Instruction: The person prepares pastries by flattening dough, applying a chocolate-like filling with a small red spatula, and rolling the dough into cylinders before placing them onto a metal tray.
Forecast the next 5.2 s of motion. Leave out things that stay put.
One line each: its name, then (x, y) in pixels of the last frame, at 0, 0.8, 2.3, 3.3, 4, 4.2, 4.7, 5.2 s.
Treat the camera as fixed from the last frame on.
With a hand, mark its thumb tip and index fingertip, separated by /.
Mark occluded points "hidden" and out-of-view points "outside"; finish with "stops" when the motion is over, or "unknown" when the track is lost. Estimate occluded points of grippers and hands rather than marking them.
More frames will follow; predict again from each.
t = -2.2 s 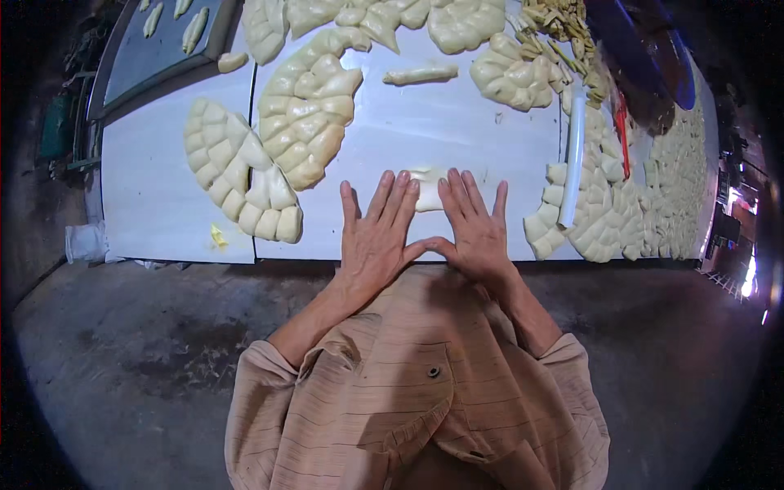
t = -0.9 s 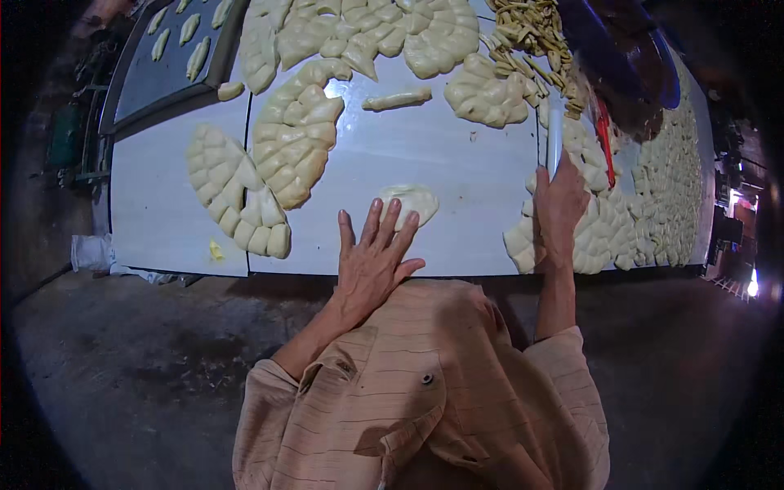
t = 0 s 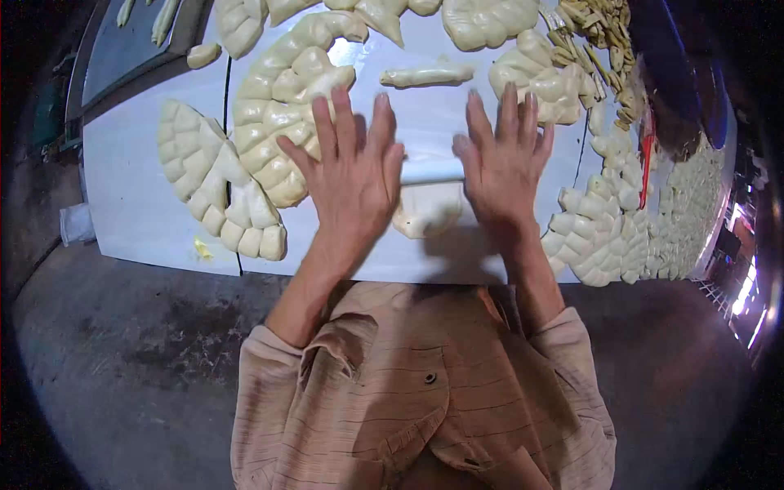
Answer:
white rolling pin: (431, 170) (429, 239) (525, 155) stops
small red spatula: (647, 157) (647, 157) (647, 157) (700, 150) (679, 78) (681, 77) (696, 96) (505, 202)
left hand: (397, 146)/(384, 101) (414, 244)/(401, 193) (431, 197)/(413, 133) (371, 220)/(325, 182) (352, 223)/(315, 191) (355, 221)/(317, 191) (358, 224)/(319, 194) (376, 216)/(339, 183)
right hand: (453, 140)/(465, 96) (449, 243)/(447, 211) (419, 201)/(433, 139) (688, 168)/(689, 156) (675, 81)/(673, 86) (679, 82)/(678, 92) (696, 99)/(691, 99) (524, 204)/(526, 185)

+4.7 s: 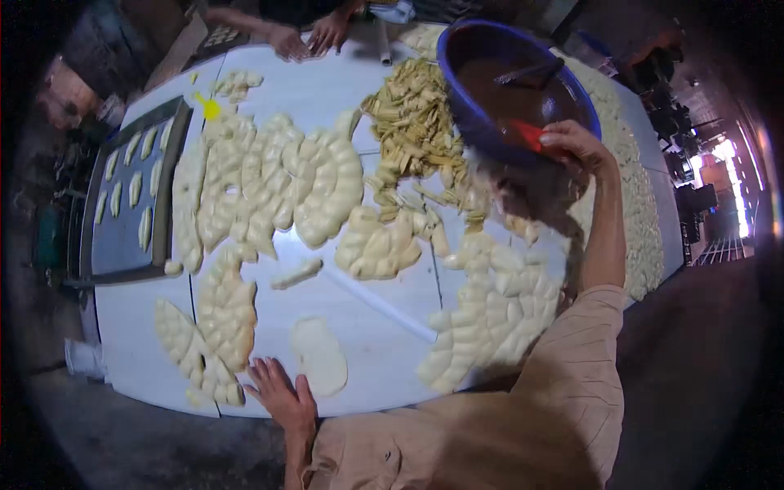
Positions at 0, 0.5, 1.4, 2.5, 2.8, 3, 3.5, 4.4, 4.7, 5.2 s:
small red spatula: (534, 137) (372, 338) (362, 352) (407, 300) (584, 162) (555, 153) (557, 180) (527, 222) stops
yellow banana slice: hidden hidden hidden hidden hidden hidden hidden (437, 182) (441, 190) (332, 357)
left hand: (298, 374)/(267, 356) (307, 367)/(273, 347) (325, 367)/(289, 340) (326, 376)/(278, 346) unknown
right hand: (541, 138)/(542, 141) (388, 335)/(395, 319) (371, 360)/(384, 348) (417, 303)/(412, 306) (578, 175)/(574, 169) (568, 165)/(567, 148) (553, 195)/(552, 200) (442, 188)/(451, 184) (444, 197)/(441, 196) (348, 358)/(342, 347)

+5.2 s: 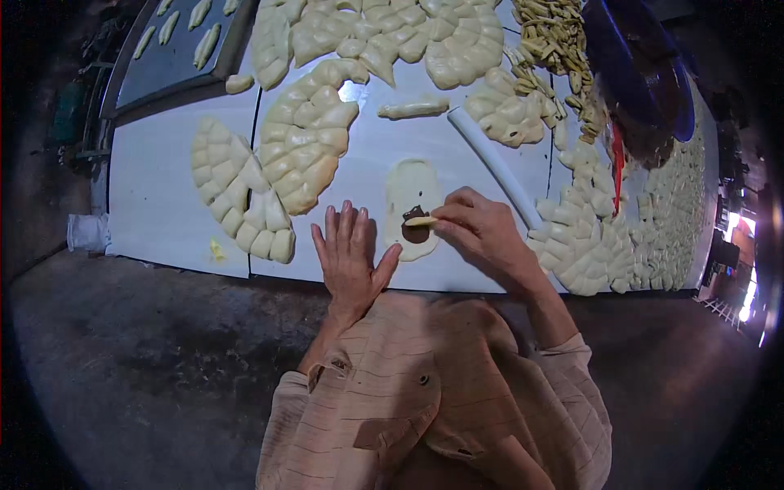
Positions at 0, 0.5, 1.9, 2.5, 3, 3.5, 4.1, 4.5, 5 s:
piece of pale dough: (413, 207) (413, 207) (413, 199) (414, 197) (415, 195) (414, 191) (413, 186) (413, 182) (413, 173)
left hand: (395, 247)/(360, 207) (401, 266)/(398, 249) (392, 219)/(386, 210) (402, 220)/(389, 209) (384, 221)/(388, 204) (415, 221)/(397, 157) (391, 213)/(392, 198) (388, 204)/(391, 185) (392, 190)/(393, 167)
right hand: (442, 226)/(437, 213) (439, 238)/(436, 224) (439, 220)/(439, 209) (436, 211)/(442, 206) (445, 215)/(449, 204) (424, 212)/(430, 156) (441, 208)/(443, 188) (442, 206)/(440, 181) (437, 190)/(434, 164)

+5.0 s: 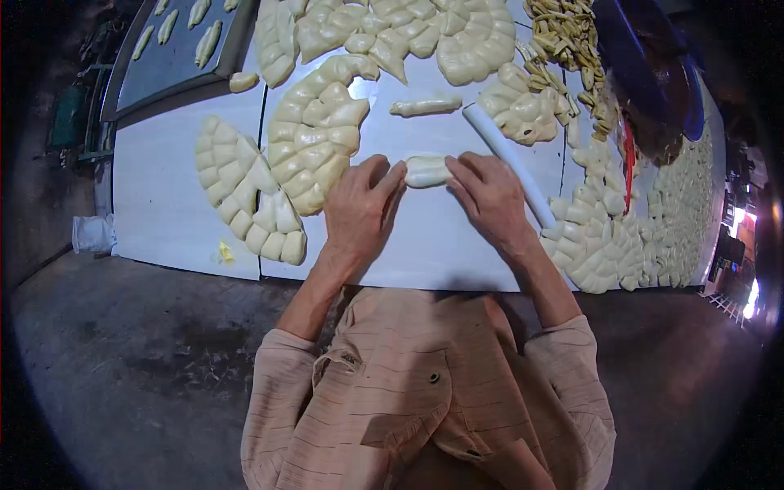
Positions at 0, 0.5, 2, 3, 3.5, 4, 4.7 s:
piece of pale dough: (426, 171) (427, 161) (427, 117) (430, 113) (372, 90) (179, 53) (160, 77)
rolled dough cylinder: (426, 107) (426, 107) (427, 105) (428, 102) (362, 80) (173, 55) (154, 81)
left hand: (404, 189)/(405, 165) (404, 170)/(405, 146) (397, 118)/(398, 101) (406, 110)/(410, 96) (354, 106)/(343, 86) (178, 63)/(169, 60) (165, 84)/(147, 78)
right hand: (450, 188)/(447, 162) (451, 167)/(451, 145) (453, 118)/(446, 96) (452, 116)/(445, 92) (397, 83)/(379, 60) (190, 34)/(175, 35) (190, 34)/(190, 29)

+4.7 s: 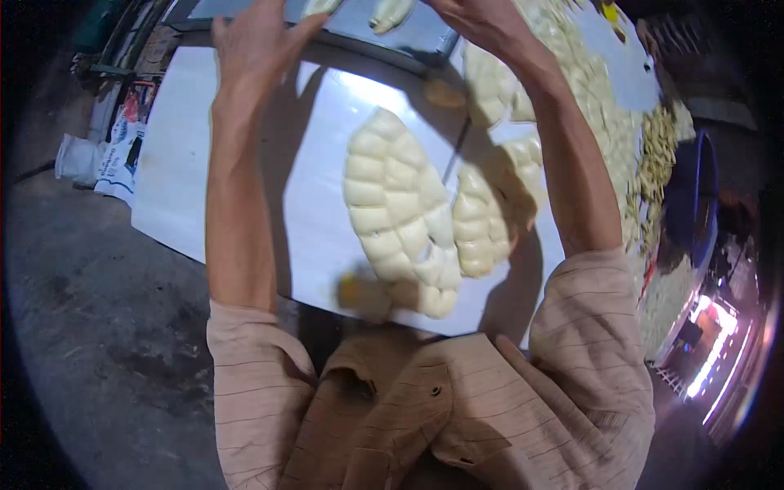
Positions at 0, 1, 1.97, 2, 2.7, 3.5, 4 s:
piece of pale dough: (323, 6) (444, 35) stops
rolled dough cylinder: (312, 5) (433, 22) stops
piece of pale dough: hidden (524, 188) (567, 238) (563, 237) (557, 241) (526, 298) (527, 297)
left hand: (324, 20)/outside (502, 198)/(520, 179) (515, 178)/(524, 162) (514, 180)/(525, 163) (525, 242)/(534, 222) (518, 286)/(532, 259) (513, 301)/(518, 277)
right hand: outside (510, 190)/(523, 178) (564, 233)/(561, 230) (557, 233)/(559, 229) (547, 244)/(542, 232) (530, 295)/(529, 279) (540, 292)/(535, 280)

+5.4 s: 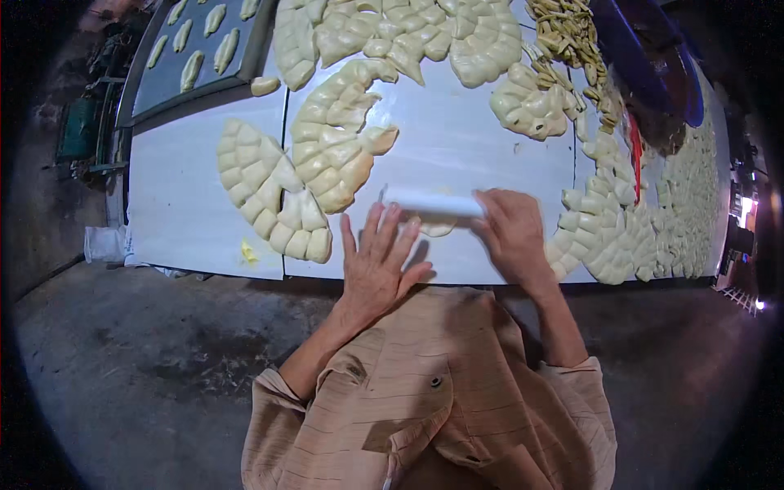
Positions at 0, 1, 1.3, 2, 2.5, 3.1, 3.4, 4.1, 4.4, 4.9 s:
white rolling pin: (451, 205) (442, 208) (437, 246) (425, 156) (518, 147) stops
piece of pale dough: (436, 219) (437, 198) (433, 208) (433, 202) (437, 208) (431, 202) (435, 209) stops
small lump of pale dough: (381, 140) (381, 140) (381, 140) (381, 140) (381, 140) (381, 140) (381, 140) (390, 152) (455, 185) (505, 192)
left hand: (427, 264)/(411, 217) (429, 191)/(421, 147) (423, 259)/(415, 216) (404, 100)/(397, 63) (445, 203)/(431, 153) (433, 283)/(413, 227) (387, 193)/(364, 147) (379, 166)/(372, 124) (378, 166)/(377, 138) (440, 197)/(437, 146)
right hand: (477, 224)/(477, 192) (451, 216)/(454, 170) (456, 261)/(447, 234) (452, 158)/(445, 124) (432, 208)/(439, 153) (439, 273)/(438, 227) (400, 158)/(405, 130) (385, 159)/(387, 143) (447, 216)/(439, 193) (499, 196)/(505, 178)

